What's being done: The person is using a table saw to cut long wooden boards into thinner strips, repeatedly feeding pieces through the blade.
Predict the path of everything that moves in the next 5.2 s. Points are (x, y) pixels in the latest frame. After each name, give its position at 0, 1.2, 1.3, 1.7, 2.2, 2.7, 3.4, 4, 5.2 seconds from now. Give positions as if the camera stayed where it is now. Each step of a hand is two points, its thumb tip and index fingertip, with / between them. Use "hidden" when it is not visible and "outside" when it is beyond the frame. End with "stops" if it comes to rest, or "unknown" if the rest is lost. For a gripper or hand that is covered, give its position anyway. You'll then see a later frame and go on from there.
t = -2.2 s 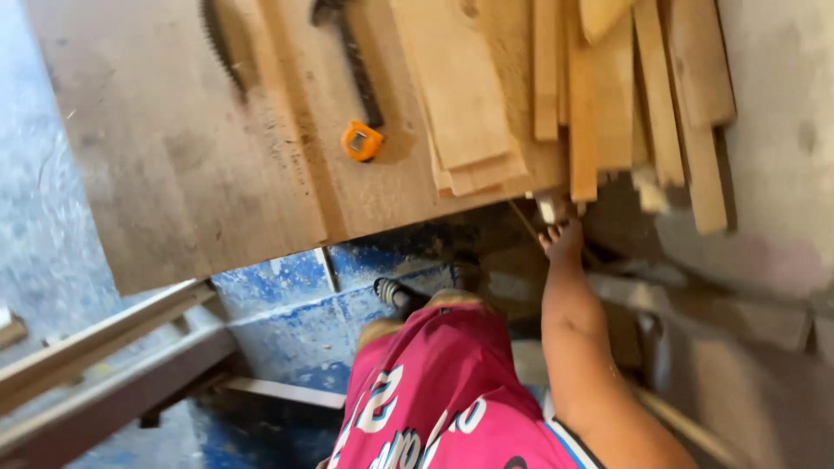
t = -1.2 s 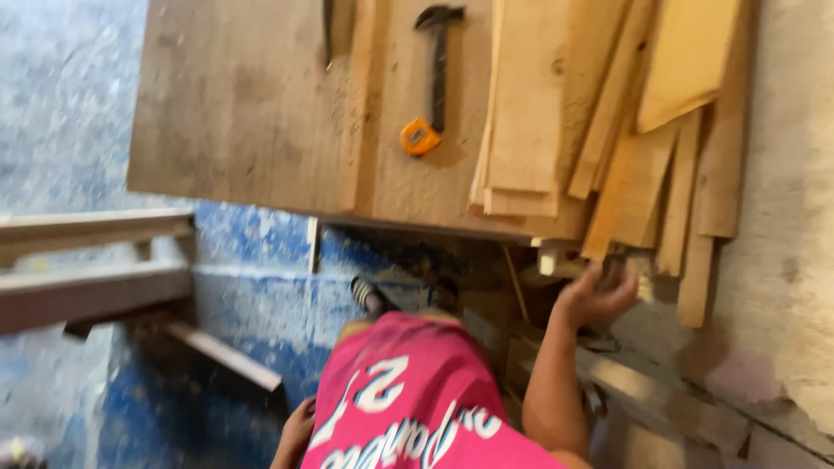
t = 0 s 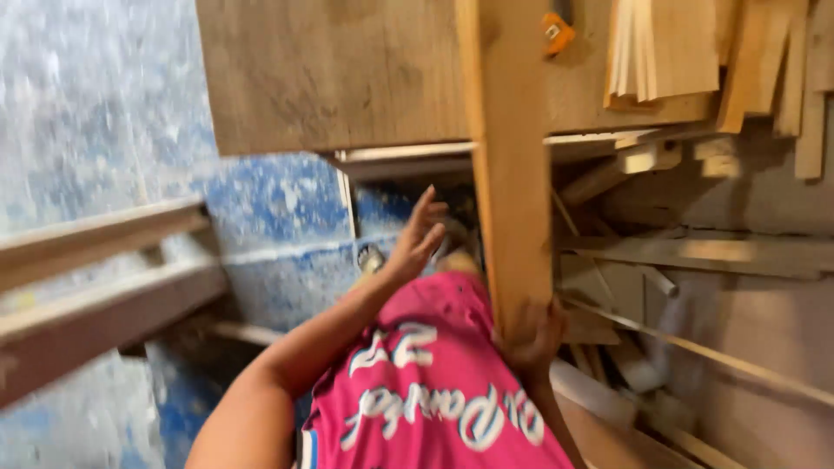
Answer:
wide pine board: (512, 169) (445, 169) (444, 165) (444, 146) (442, 102) (437, 87) (436, 101) (431, 70) (430, 50)
left hand: (439, 228)/(431, 192) (439, 198)/(418, 147) (442, 197)/(419, 141) (442, 180)/(415, 114) (439, 156)/(412, 98) (439, 146)/(408, 80) (428, 162)/(408, 101) (423, 114)/(403, 54) (420, 100)/(403, 49)
right hand: (500, 326)/(540, 301) (482, 318)/(464, 289) (482, 312)/(463, 284) (482, 290)/(460, 256) (468, 268)/(456, 240) (468, 259)/(454, 230) (471, 239)/(450, 205) (464, 195)/(443, 156) (458, 131)/(439, 95)

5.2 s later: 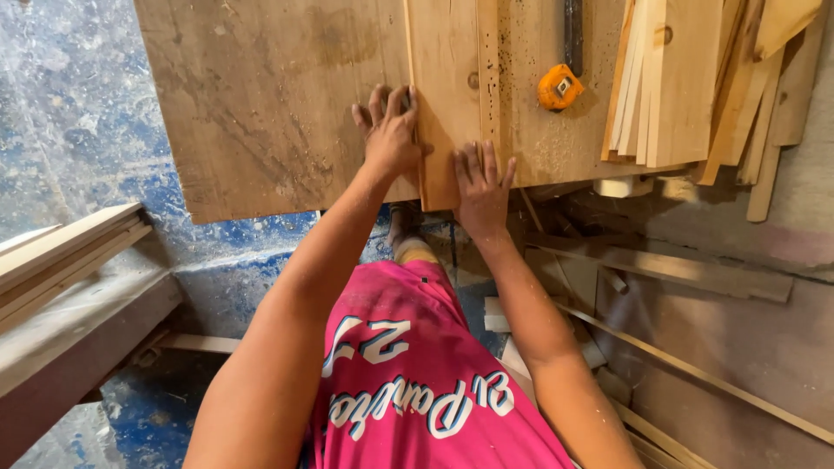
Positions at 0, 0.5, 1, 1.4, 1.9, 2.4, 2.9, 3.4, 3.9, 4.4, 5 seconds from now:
wide pine board: (447, 98) (448, 102) (443, 79) (444, 73) (443, 67) (447, 64) (449, 44) (448, 14) outside outside outside
left hand: (433, 151)/(414, 91) (430, 136)/(412, 74) (427, 105)/(409, 44) (426, 133)/(423, 106) (423, 148)/(423, 120) (413, 117)/(417, 117) (425, 108)/(421, 101) (425, 79)/(422, 59) (417, 49)/(419, 38) (409, 17)/(415, 3) outside
right hand: (471, 182)/(455, 149) (471, 183)/(467, 160) (467, 160)/(464, 131) (476, 149)/(468, 124) (458, 143)/(467, 110) (459, 116)/(470, 93) (457, 102)/(473, 76) (460, 67)/(474, 37) (461, 33)/(474, 8) (461, 5)/outside outside

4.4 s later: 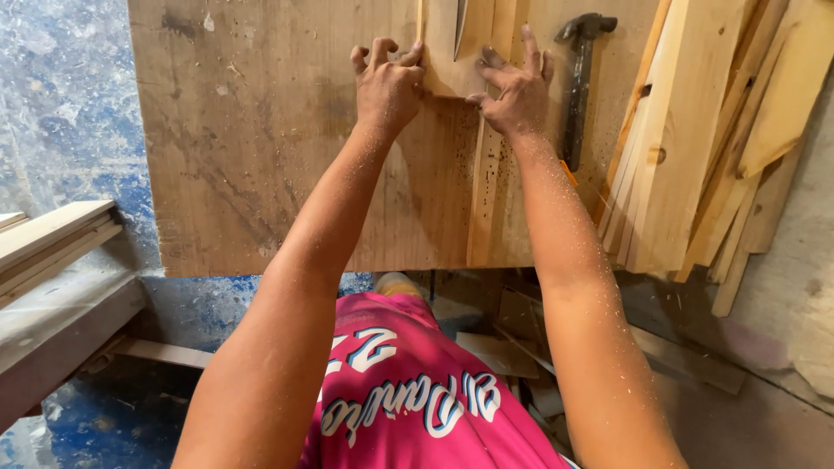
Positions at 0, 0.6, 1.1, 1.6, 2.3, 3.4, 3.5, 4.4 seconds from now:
wide pine board: (446, 50) (444, 32) (429, 13) outside (311, 6) outside outside (376, 187)
narrow pine strip: hidden hidden (473, 19) outside outside outside outside hidden
left hand: (414, 90)/(422, 77) (419, 61)/(427, 47) (400, 26)/outside outside (308, 138)/(286, 109) (304, 138)/(286, 106) (302, 139)/(282, 108) (349, 261)/(346, 248)
right hand: (466, 90)/(475, 64) (469, 67)/(487, 44) (476, 47)/(484, 30) (477, 41)/(475, 20) outside outside outside (381, 322)/(414, 284)

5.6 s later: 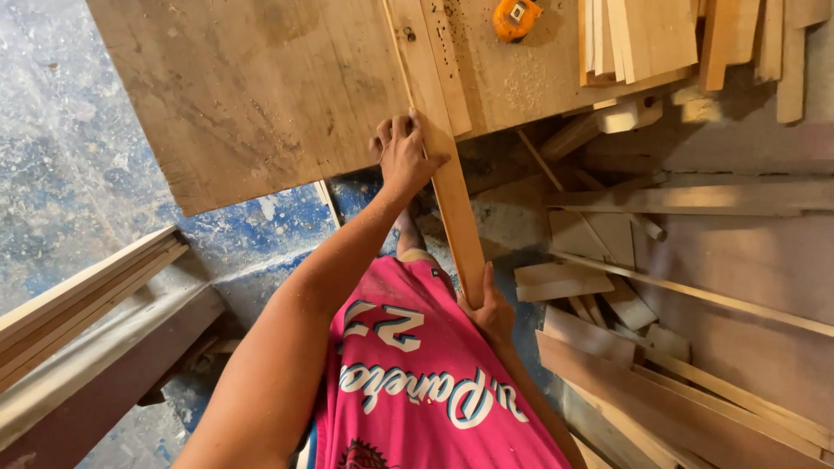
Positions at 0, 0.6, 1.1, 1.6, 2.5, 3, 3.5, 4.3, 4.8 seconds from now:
wide pine board: (437, 130) (432, 110) (422, 85) (420, 78) (409, 55) (404, 25) outside outside outside
left hand: (447, 161)/(415, 113) (437, 139)/(409, 95) (440, 145)/(410, 102) (435, 131)/(405, 88) (430, 133)/(409, 97) (380, 109)/(374, 100) (233, 112)/(217, 103) (240, 117)/(220, 106) (242, 118)/(219, 108)
right hand: (455, 297)/(487, 264) (448, 260)/(479, 227) (429, 197)/(464, 158) (456, 218)/(451, 167) (452, 144)/(422, 96) (426, 111)/(411, 35) (407, 70)/outside (389, 2)/outside outside

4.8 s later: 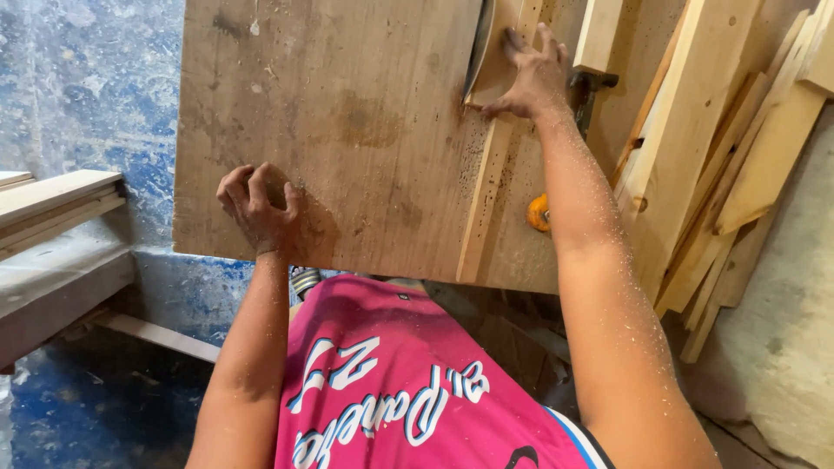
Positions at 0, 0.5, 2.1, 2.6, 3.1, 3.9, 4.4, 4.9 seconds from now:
wide pine board: (494, 52) outside (643, 3) (610, 75) hidden hidden hidden hidden
wide knotty pine board: (691, 137) (691, 137) (691, 137) (691, 137) (697, 281) outside (435, 352) (438, 332)
left hand: (284, 185)/(268, 169) (283, 181)/(268, 166) (284, 180)/(270, 167) (288, 177)/(282, 167) (283, 177)/(257, 154) (439, 362)/(457, 353) (417, 295)/(393, 265) (418, 283)/(401, 253)
right hand: (473, 111)/(511, 46) (489, 43)/outside outside (616, 83)/(699, 93) (620, 245)/(693, 241) (505, 426)/(533, 456) (396, 430)/(405, 422) (408, 451)/(403, 429)

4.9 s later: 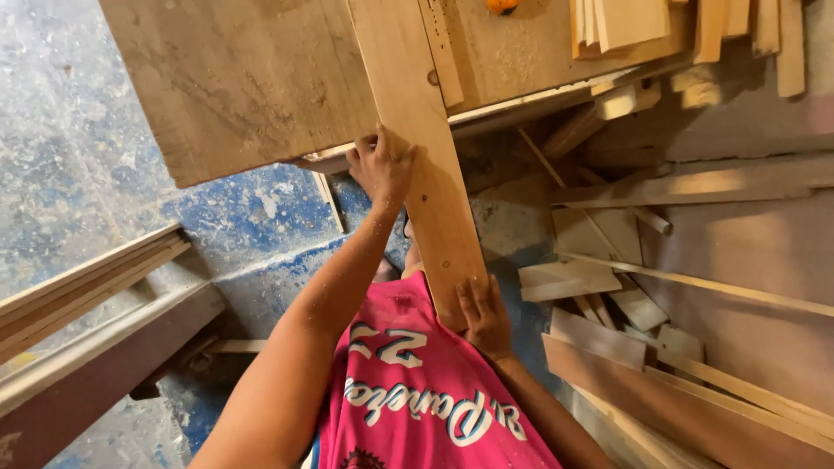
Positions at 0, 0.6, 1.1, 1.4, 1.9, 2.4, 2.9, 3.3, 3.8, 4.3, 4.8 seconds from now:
wide knotty pine board: (420, 143) (410, 113) (403, 101) (399, 89) (389, 70) (382, 43) (373, 19) (376, 25) (372, 20) outside outside
left hand: (414, 152)/(380, 125) (418, 138)/(366, 85) (405, 112)/(357, 58) (399, 92)/(349, 39) (401, 147)/(374, 102) (387, 97)/(358, 48) (371, 52)/(343, 4) (385, 96)/(358, 56) (382, 86)/(361, 46) (368, 47)/(351, 13) (372, 58)/(357, 26)
right hand: (479, 314)/(457, 286) (477, 280)/(452, 247) (463, 249)/(444, 223) (456, 234)/(437, 203) (451, 208)/(427, 176) (438, 165)/(414, 130) (420, 127)/(400, 81) (418, 137)/(400, 78) (417, 99)/(405, 65) (405, 70)/(389, 22) (405, 58)/(388, 6)

